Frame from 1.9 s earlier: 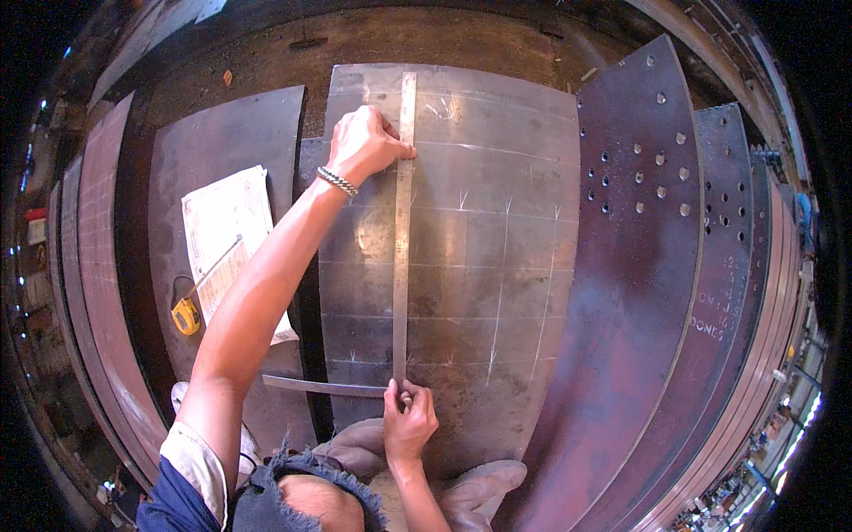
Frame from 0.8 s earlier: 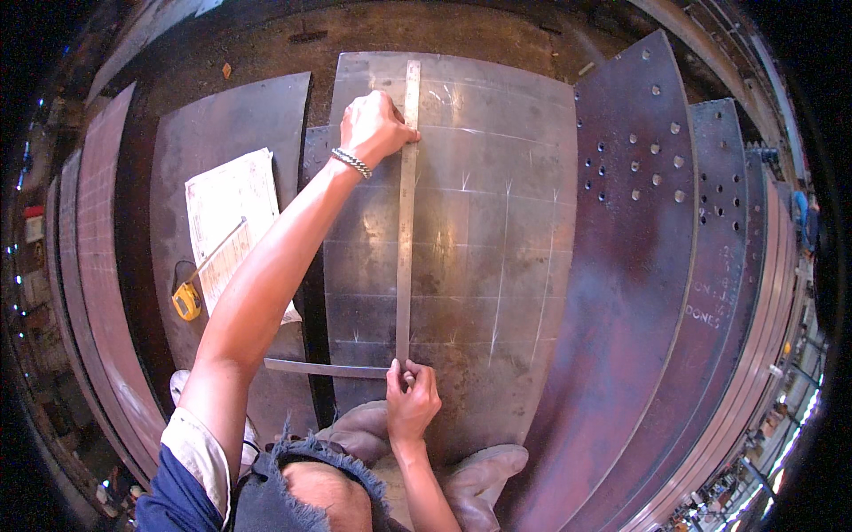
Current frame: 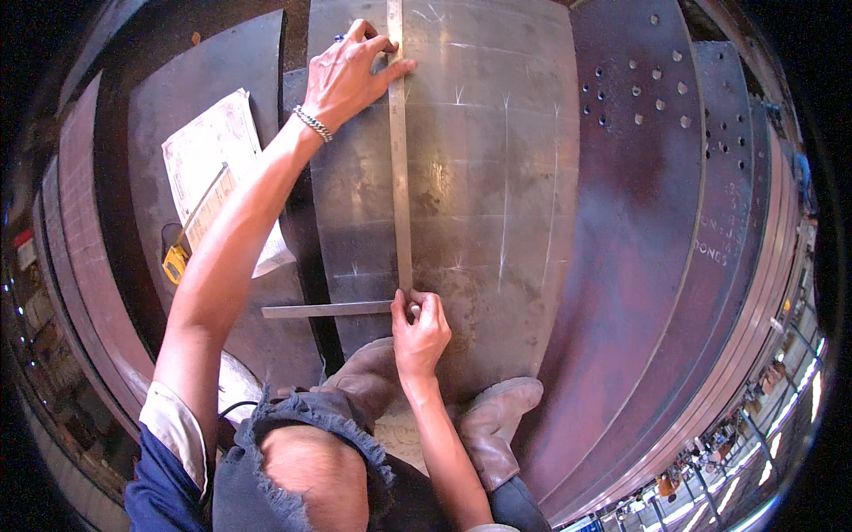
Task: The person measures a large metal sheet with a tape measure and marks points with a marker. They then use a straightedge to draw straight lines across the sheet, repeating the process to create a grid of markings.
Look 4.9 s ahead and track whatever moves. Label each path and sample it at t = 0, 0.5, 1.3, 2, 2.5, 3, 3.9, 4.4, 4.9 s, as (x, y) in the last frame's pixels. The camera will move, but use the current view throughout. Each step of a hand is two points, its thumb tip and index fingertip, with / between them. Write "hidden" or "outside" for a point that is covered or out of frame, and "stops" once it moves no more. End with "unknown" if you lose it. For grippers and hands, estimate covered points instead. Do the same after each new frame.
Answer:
L-shaped steel square ruler: (401, 180) (400, 179) (402, 182) (404, 184) (406, 185) (409, 179) (360, 182) (344, 177) (342, 174)
small white chalk marker: (414, 310) (416, 309) (458, 170) (409, 58) (434, 150) (460, 262) hidden hidden hidden
left hand: (413, 75)/(388, 48) (395, 132)/(395, 43) (395, 140)/(393, 51) (391, 130)/(399, 47) (398, 136)/(397, 48) (401, 133)/(407, 45) (366, 68)/(353, 38) (353, 56)/(334, 29) (353, 58)/(334, 28)
right hand: (399, 294)/(414, 298) (400, 292)/(414, 297) (457, 192)/(454, 192) (409, 61)/(415, 62) (420, 239)/(421, 238) (470, 258)/(467, 249) (366, 286)/(383, 286) (346, 290)/(359, 297) (345, 292)/(357, 294)

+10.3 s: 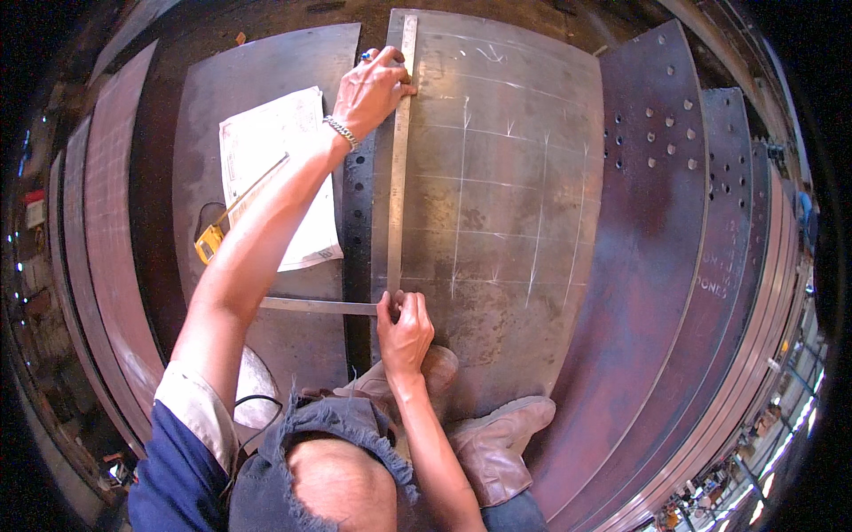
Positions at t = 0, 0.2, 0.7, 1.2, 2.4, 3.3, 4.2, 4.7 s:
left hand: (415, 93)/(403, 78) (413, 157)/(409, 81) (393, 176)/(411, 78) unknown
right hand: (388, 295)/(399, 300) (392, 294)/(403, 300) (391, 295)/(401, 301) (392, 296)/(402, 300) (443, 260)/(435, 255) (392, 287)/(411, 291) (393, 292)/(403, 303) (390, 294)/(401, 305)

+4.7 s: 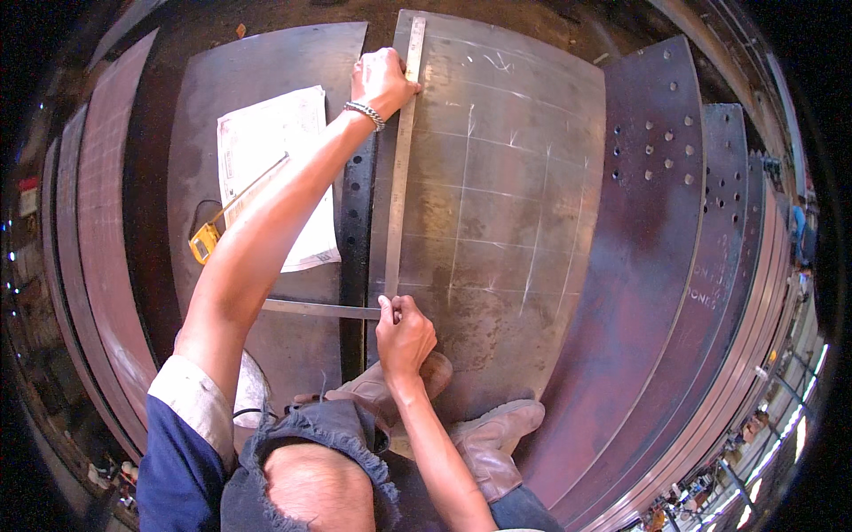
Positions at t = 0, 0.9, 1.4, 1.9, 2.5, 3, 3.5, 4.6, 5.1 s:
small white chalk marker: hidden hidden hidden (397, 316) (398, 315) (400, 315) (456, 217) (421, 110) (499, 129)
left hand: (421, 87)/(399, 70) (420, 84)/(404, 73) (396, 160)/(410, 85) (390, 167)/(414, 81) (391, 168)/(414, 81) unknown
right hand: (384, 297)/(395, 309) (384, 297)/(394, 308) (386, 297)/(396, 307) (384, 297)/(395, 304) (385, 297)/(397, 303) (385, 297)/(398, 304) (462, 223)/(455, 220) (423, 112)/(428, 106) (416, 146)/(421, 142)

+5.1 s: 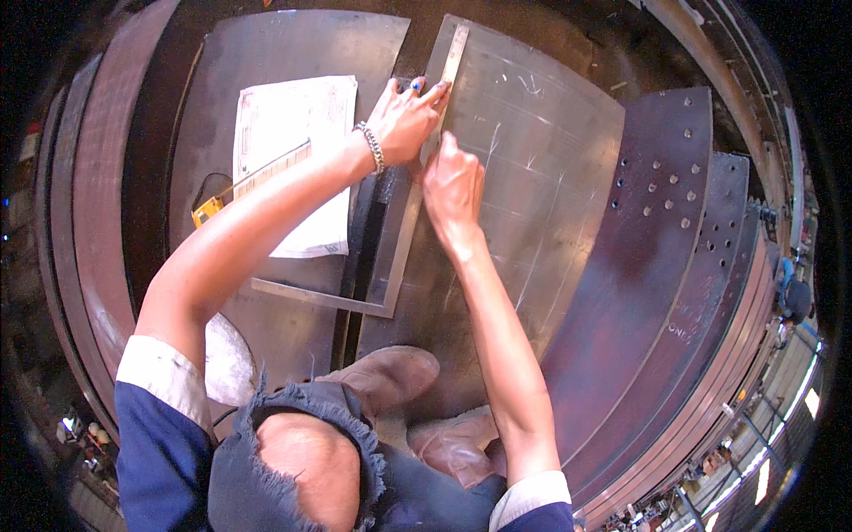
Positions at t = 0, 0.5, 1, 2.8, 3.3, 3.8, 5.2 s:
L-shaped steel square ruler: (411, 210) (417, 214) (393, 216) (221, 284) (225, 264) (231, 259) (209, 258)
small white chalk marker: (522, 156) (628, 229) (723, 329) (517, 210) hidden hidden hidden
left hand: (406, 150)/(434, 95) (409, 176)/(443, 91) (391, 256)/(375, 206) (265, 358)/(253, 348) (279, 355)/(268, 345) (282, 351)/(268, 342) (259, 275)/(237, 270)
right hand: (436, 154)/(440, 150) (434, 277)/(436, 271) (718, 317)/(712, 327) (521, 208)/(511, 212) (444, 266)/(447, 265) (423, 293)/(429, 286) (428, 282)/(435, 279)

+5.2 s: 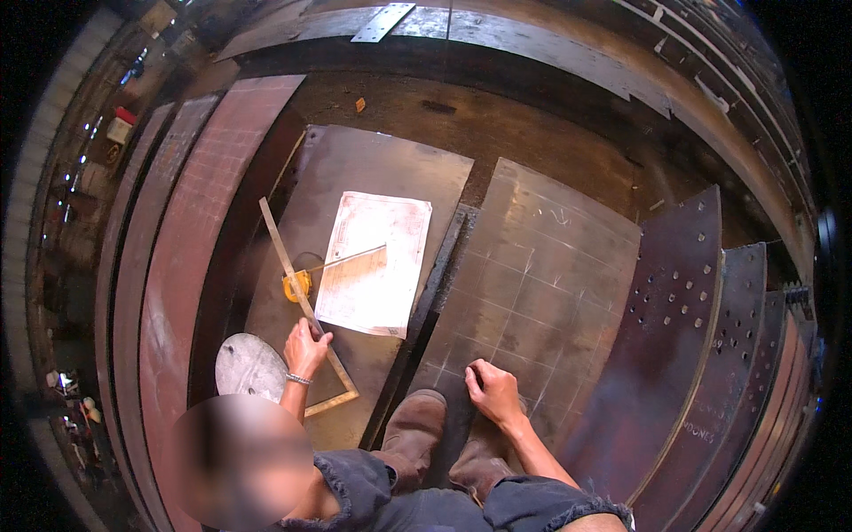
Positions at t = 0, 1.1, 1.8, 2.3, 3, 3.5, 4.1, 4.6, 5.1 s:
yellow tape measure: (297, 285) (302, 273) (421, 400) (422, 439) (427, 396) stops
left hand: (328, 340)/(310, 331) (315, 286)/(314, 264) (423, 415)/(445, 375) (437, 444)/(453, 408) (448, 402)/(434, 385) (445, 409)/(430, 392) stops
right hand: (468, 371)/(474, 371) (471, 369)/(475, 368) (515, 351)/(511, 349) (510, 349)/(508, 351) (546, 339)/(537, 346) (538, 343)/(532, 352) (538, 346)/(531, 353) stops

